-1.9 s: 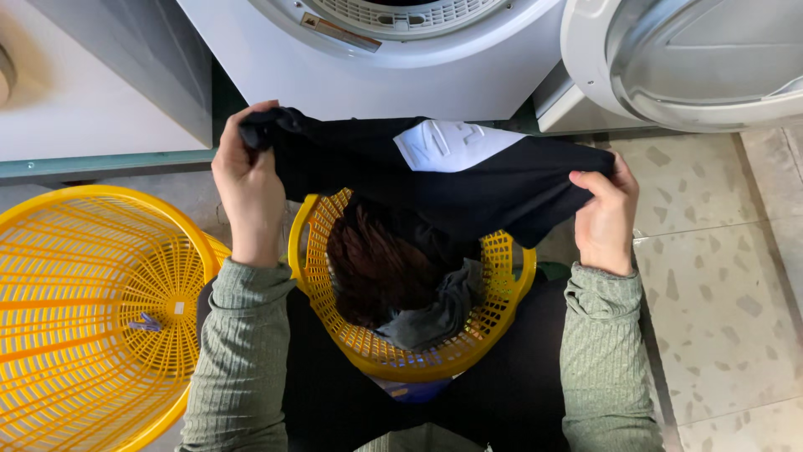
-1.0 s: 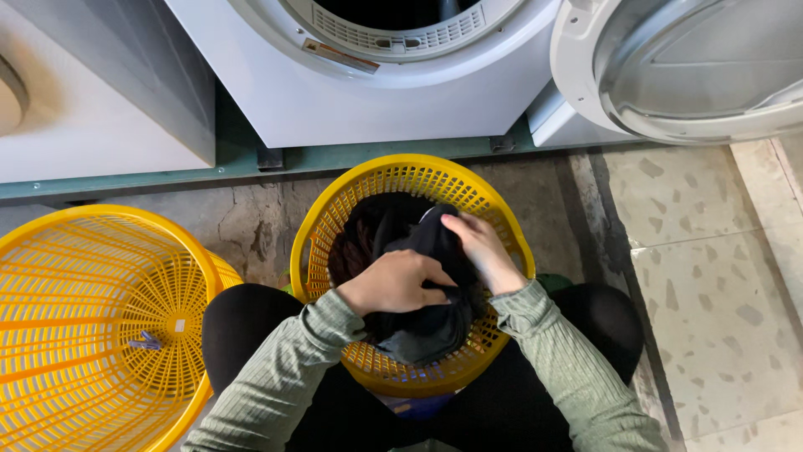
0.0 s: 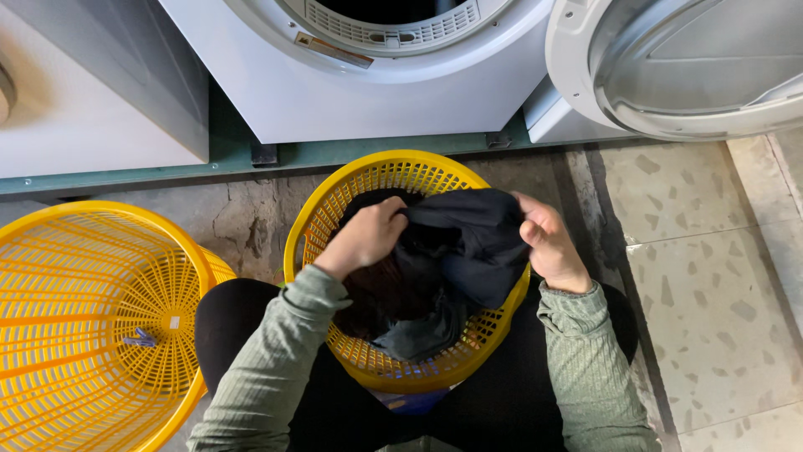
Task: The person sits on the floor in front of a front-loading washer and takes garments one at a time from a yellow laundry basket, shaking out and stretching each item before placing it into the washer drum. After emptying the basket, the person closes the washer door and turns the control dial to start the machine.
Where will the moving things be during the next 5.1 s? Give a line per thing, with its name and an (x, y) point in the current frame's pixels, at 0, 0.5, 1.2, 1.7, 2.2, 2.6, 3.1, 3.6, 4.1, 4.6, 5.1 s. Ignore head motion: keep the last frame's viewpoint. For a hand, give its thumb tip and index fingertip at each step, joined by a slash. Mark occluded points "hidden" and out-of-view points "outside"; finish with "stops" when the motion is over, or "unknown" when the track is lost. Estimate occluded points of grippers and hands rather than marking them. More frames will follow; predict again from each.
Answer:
black shirt with white print: (467, 239) (412, 250) (443, 226) (418, 235) (455, 241) (421, 240) (426, 207) (438, 186) (459, 221) (413, 204) (371, 186)
left hand: (404, 221)/(405, 212) (417, 231)/(423, 223) (394, 215)/(404, 209) (397, 196)/(412, 186) (422, 237)/(436, 231) (397, 190)/(414, 188) (393, 189)/(387, 178) (331, 155)/(335, 157) (445, 247)/(431, 182) (399, 183)/(407, 180) (329, 178)/(344, 164)
right hand: (529, 232)/(492, 204) (412, 282)/(409, 208) (485, 205)/(480, 188) (450, 222)/(446, 212) (492, 207)/(473, 201) (492, 190)/(464, 185) (505, 191)/(503, 178) (590, 173)/(600, 166) (502, 207)/(503, 198) (442, 239)/(466, 184) (441, 228)/(418, 225)

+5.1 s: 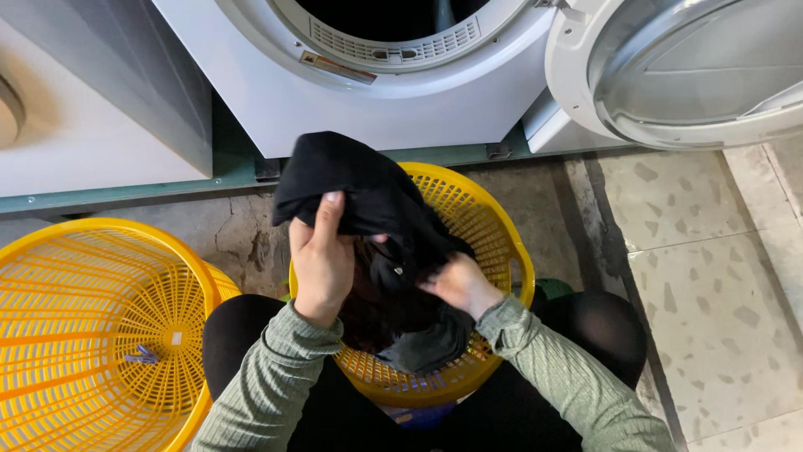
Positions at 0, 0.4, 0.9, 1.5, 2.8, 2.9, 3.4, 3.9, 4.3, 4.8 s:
black shirt with white print: (370, 201) (420, 210) (464, 247) (413, 253) (424, 236) (422, 237) (420, 257) (459, 261) (433, 246) (419, 227)
left hand: (329, 193)/(344, 180) (341, 202)/(334, 190) (450, 249)/(447, 217) (388, 205)/(408, 203) (371, 195)/(369, 202) (361, 187)/(356, 210) (409, 208)/(411, 215) (442, 247)/(434, 214) (345, 183)/(361, 186) (278, 163)/(289, 152)
right hand: (440, 241)/(417, 239) (505, 197)/(495, 186) (479, 230)/(464, 225) (439, 251)/(425, 236) (485, 221)/(475, 218) (482, 219)/(472, 217) (443, 244)/(442, 233) (473, 225)/(462, 218) (488, 236)/(491, 206) (504, 217)/(490, 214)

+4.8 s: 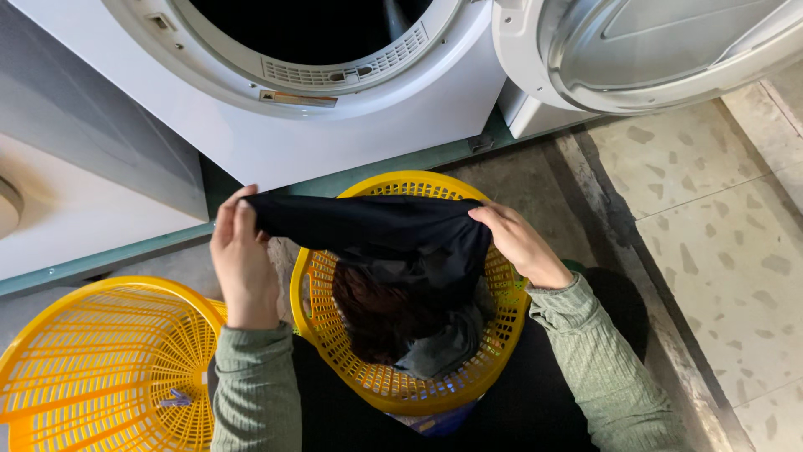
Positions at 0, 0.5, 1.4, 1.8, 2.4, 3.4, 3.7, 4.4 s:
black shirt with white print: (395, 236) (450, 257) (393, 232) (373, 257) (444, 248) (402, 229) (415, 241) (420, 237)
left hand: (246, 201)/(256, 188) (428, 261)/(431, 245) (290, 207)/(303, 202) (319, 207)/(329, 200) (436, 255)/(423, 231) (270, 215)/(243, 214) (382, 240)/(365, 227) (385, 264)/(388, 232)
right hand: (478, 211)/(467, 209) (462, 222)/(445, 221) (472, 192)/(476, 191) (410, 247)/(415, 241) (469, 213)/(450, 212) (559, 152)/(564, 137) (480, 202)/(476, 156) (479, 194)/(505, 138)

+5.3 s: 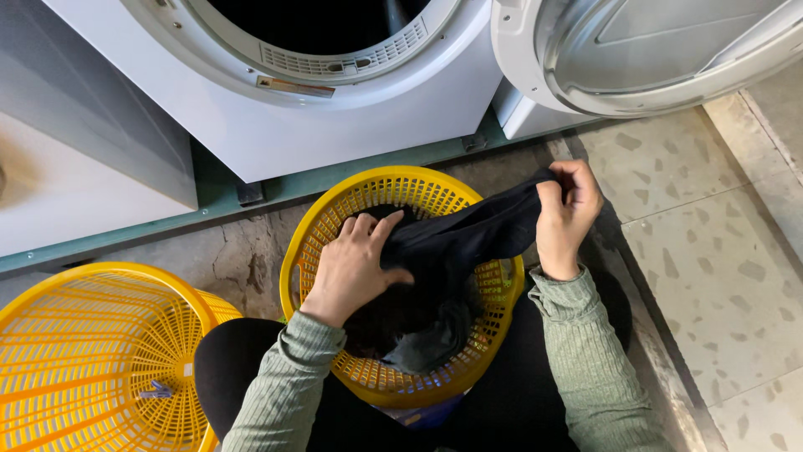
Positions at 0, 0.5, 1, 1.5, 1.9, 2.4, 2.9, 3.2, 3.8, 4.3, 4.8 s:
black shirt with white print: (458, 239) (396, 223) (431, 213) (418, 231) (417, 226) (401, 249) (430, 232) (434, 230) (430, 349) hidden hidden
brown garment: (376, 321) (376, 321) (376, 321) (376, 321) (376, 321) (376, 321) (376, 321) (376, 321) (376, 321) (376, 321) (377, 291)
left hand: (405, 280)/(394, 220) (297, 208)/(308, 188) (306, 229)/(305, 194) (318, 234)/(330, 199) (412, 254)/(396, 200) (379, 249)/(360, 188) (358, 259)/(328, 214) (425, 281)/(385, 202) (424, 338)/(411, 326) (328, 51)/(325, 7) (402, 311)/(410, 280)
right hand: (545, 179)/(551, 171) (485, 220)/(494, 215) (570, 179)/(561, 185) (496, 194)/(494, 218) (443, 244)/(433, 225) (406, 290)/(398, 237) (470, 219)/(471, 188) (461, 233)/(457, 196) (472, 254)/(485, 218) (469, 248)/(477, 216) (472, 254)/(478, 222)

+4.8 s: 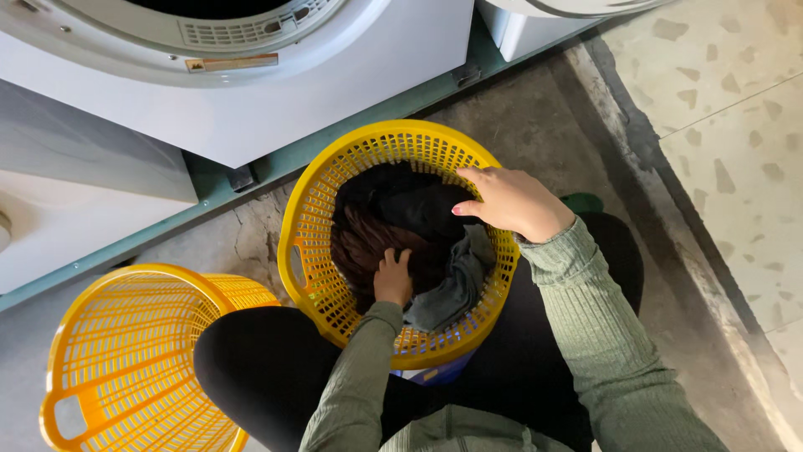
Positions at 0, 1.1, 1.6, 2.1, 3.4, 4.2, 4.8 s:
brown garment: (380, 255) (368, 209) (364, 202) (383, 190) (379, 212) (376, 197) (409, 197)
left hand: (407, 272)/(411, 239) (347, 203)/(332, 202) (346, 192)/(334, 190) (368, 193)/(354, 198) (343, 199)/(315, 202) (341, 228)/(353, 196) (359, 206)/(354, 172)
right hand: (458, 210)/(465, 172) (432, 185)/(439, 163) (397, 203)/(399, 160) (439, 143)/(444, 138) (433, 208)/(442, 172) (410, 216)/(421, 141) (428, 184)/(428, 171)

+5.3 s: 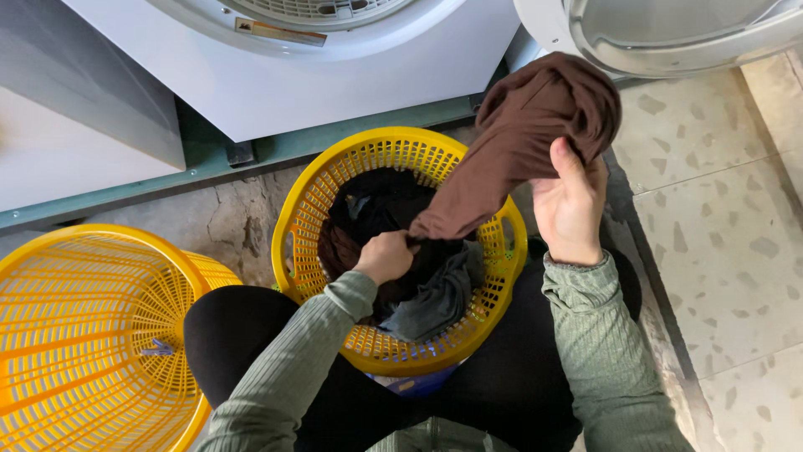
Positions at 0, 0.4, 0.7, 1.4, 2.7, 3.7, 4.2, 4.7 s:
brown garment: (521, 144) (435, 196) (400, 210) (373, 216) (398, 183) (418, 199) (497, 139) (581, 124)
left hand: (422, 246)/(410, 243) (398, 201)/(378, 224) (388, 210)/(382, 227) (251, 158)/(275, 159) (328, 186)/(331, 161) (401, 208)/(397, 177) (393, 214)/(388, 168) (477, 290)/(454, 243)
right hand: (561, 155)/(563, 119) (468, 202)/(483, 184) (434, 252)/(436, 196) (448, 206)/(446, 214) (535, 139)/(522, 137) (451, 218)/(456, 168) (521, 165)/(520, 128) (635, 139)/(610, 101)

